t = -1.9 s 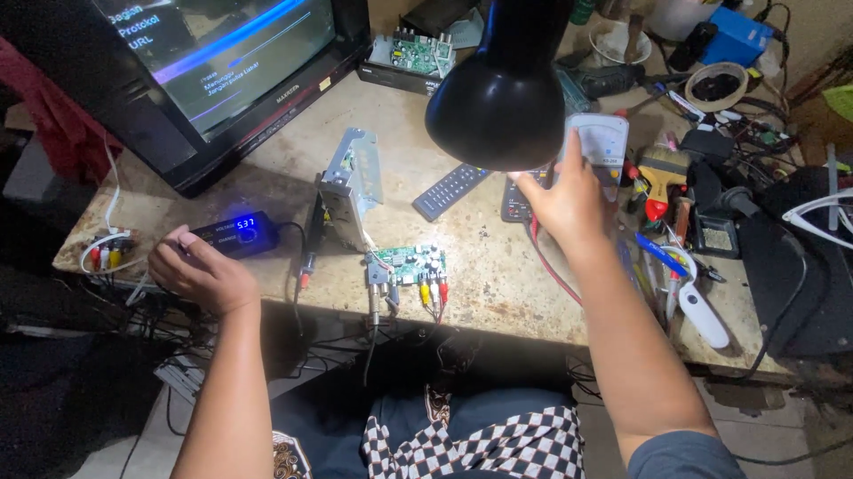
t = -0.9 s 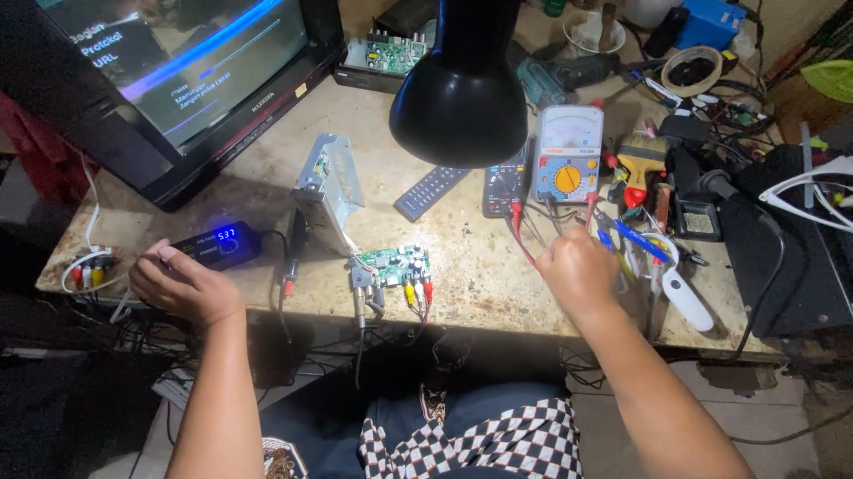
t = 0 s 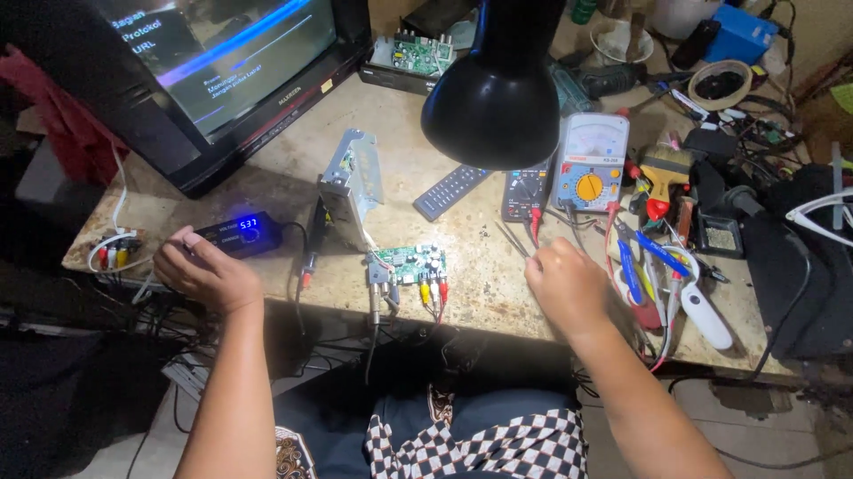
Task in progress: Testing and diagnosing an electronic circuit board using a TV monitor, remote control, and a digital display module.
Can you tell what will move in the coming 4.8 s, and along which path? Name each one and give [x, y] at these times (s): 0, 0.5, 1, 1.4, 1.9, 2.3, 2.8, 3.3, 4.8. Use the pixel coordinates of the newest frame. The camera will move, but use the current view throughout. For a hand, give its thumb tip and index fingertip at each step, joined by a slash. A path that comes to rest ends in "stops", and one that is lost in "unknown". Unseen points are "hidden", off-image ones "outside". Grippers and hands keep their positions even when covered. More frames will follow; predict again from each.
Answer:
metal tweezers: [516, 241] [499, 245] [523, 263] [546, 301] [555, 326] [612, 389] [657, 371] [612, 414] [496, 229]
left hand: [184, 239]/[192, 235] [187, 236]/[192, 232] [184, 239]/[188, 232] [186, 242]/[165, 243] [180, 242]/[186, 238] [181, 245]/[155, 247] [179, 243]/[149, 245] [186, 247]/[196, 241] [186, 241]/[190, 239]
right hand: [531, 261]/[536, 267] [519, 262]/[525, 264] [540, 283]/[541, 281] [562, 336]/[560, 333] [578, 361]/[578, 347] [629, 421]/[618, 430] [673, 403]/[657, 407] [631, 437]/[622, 451] [516, 252]/[523, 243]

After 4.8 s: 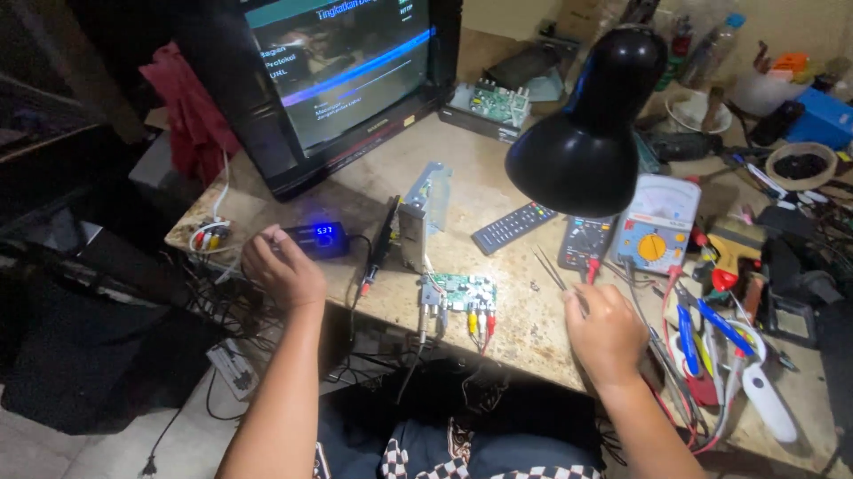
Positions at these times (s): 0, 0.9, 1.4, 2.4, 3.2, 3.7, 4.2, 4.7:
right hand: [567, 296]/[576, 288] [513, 217]/[513, 216] [542, 209]/[527, 218] [535, 208]/[520, 219] [529, 211]/[515, 222] [528, 210]/[514, 221] [526, 213]/[514, 224] [528, 213]/[514, 229]

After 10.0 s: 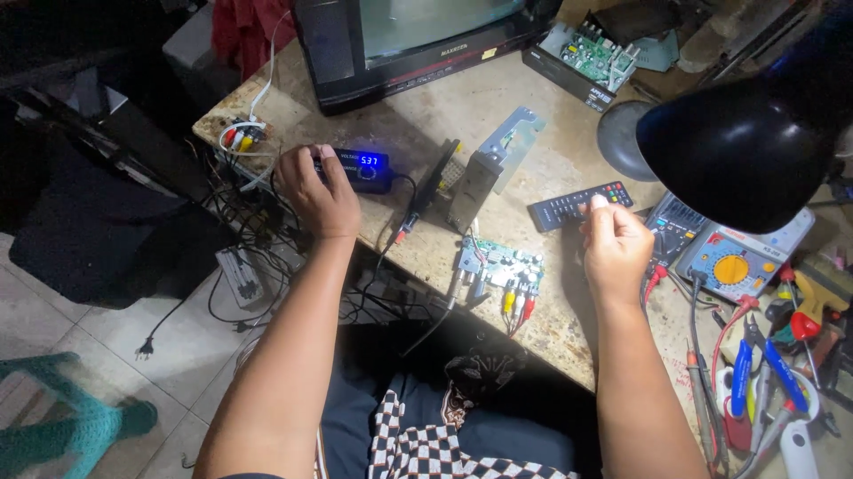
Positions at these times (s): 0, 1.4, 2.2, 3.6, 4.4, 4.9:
right hand: [595, 201]/[575, 212] [593, 203]/[573, 214] [592, 202]/[574, 211] [597, 201]/[578, 210] [615, 197]/[594, 205] [603, 199]/[583, 209]

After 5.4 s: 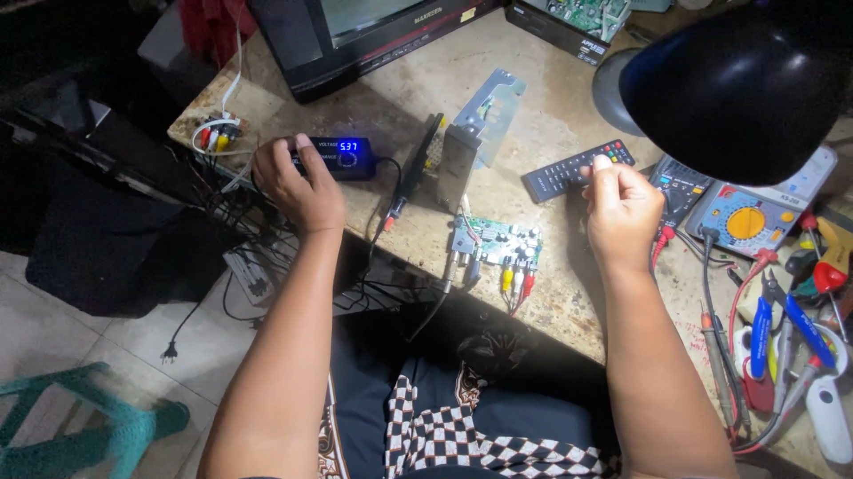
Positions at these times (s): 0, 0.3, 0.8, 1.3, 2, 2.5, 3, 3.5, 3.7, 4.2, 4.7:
left hand: [301, 138]/[297, 144] [301, 138]/[296, 145] [300, 136]/[297, 145] [297, 138]/[293, 143] [285, 148]/[295, 142] [283, 153]/[294, 141] [284, 149]/[294, 142] stops

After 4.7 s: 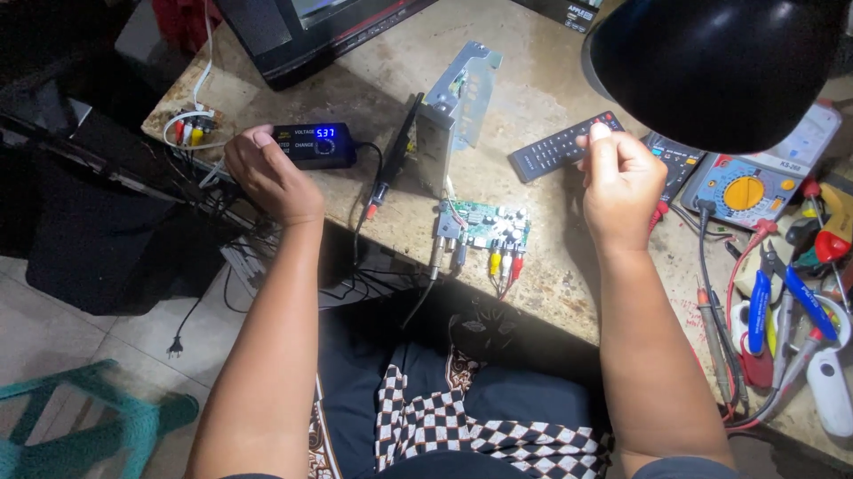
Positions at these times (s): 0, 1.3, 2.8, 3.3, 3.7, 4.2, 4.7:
left hand: [259, 135]/[269, 130] [259, 137]/[270, 136] [258, 134]/[273, 135] [265, 130]/[276, 134] [277, 127]/[275, 133] [279, 132]/[279, 130] [280, 134]/[278, 124]
right hand: [599, 128]/[576, 140] [579, 136]/[562, 171] [583, 133]/[561, 169] [575, 139]/[557, 175] [578, 135]/[561, 180] [573, 139]/[560, 181] [571, 140]/[558, 184]

